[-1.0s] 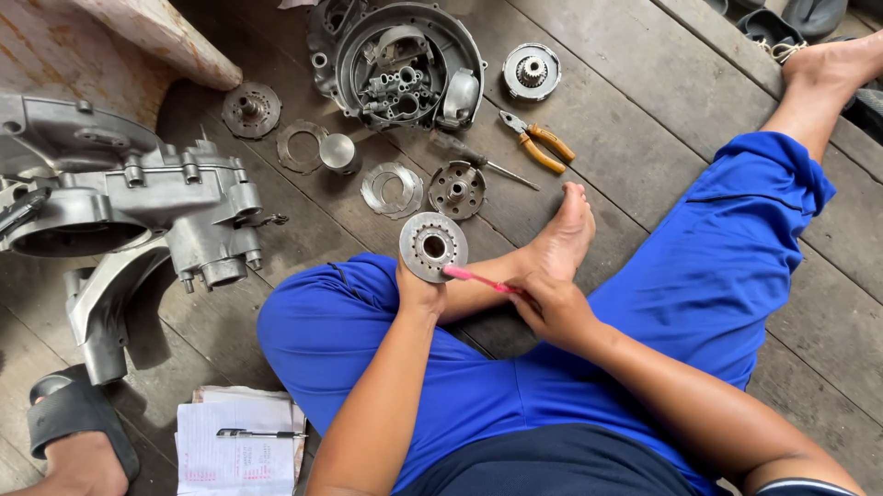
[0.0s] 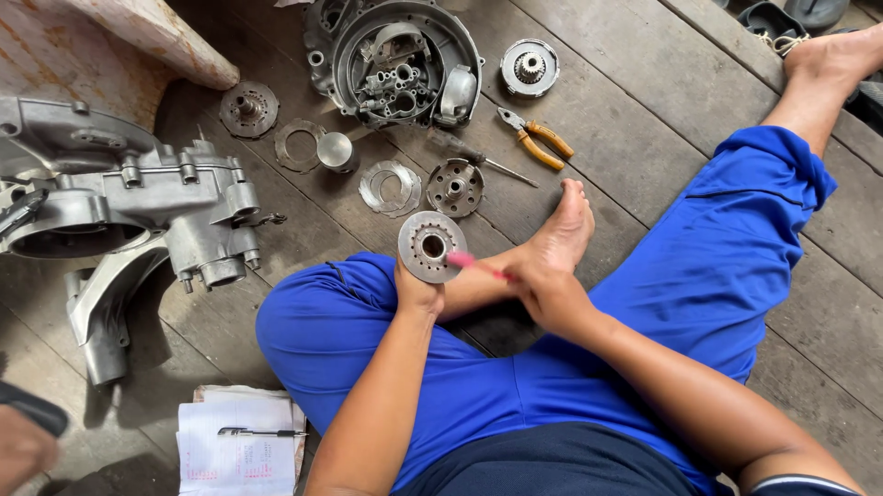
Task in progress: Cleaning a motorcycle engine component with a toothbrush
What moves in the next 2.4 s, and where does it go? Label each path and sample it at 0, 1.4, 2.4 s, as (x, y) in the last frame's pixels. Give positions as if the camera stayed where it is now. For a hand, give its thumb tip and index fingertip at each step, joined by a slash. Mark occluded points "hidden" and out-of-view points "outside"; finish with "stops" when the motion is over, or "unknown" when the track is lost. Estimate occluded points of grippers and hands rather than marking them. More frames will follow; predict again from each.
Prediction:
round metal clutch gear plate: (432, 247) (448, 248) (463, 256)
left hand: (412, 235)/(423, 233) (429, 240)/(438, 242) (438, 243)/(449, 229)
right hand: (511, 287)/(507, 280) (497, 287)/(492, 275) (505, 268)/(499, 258)

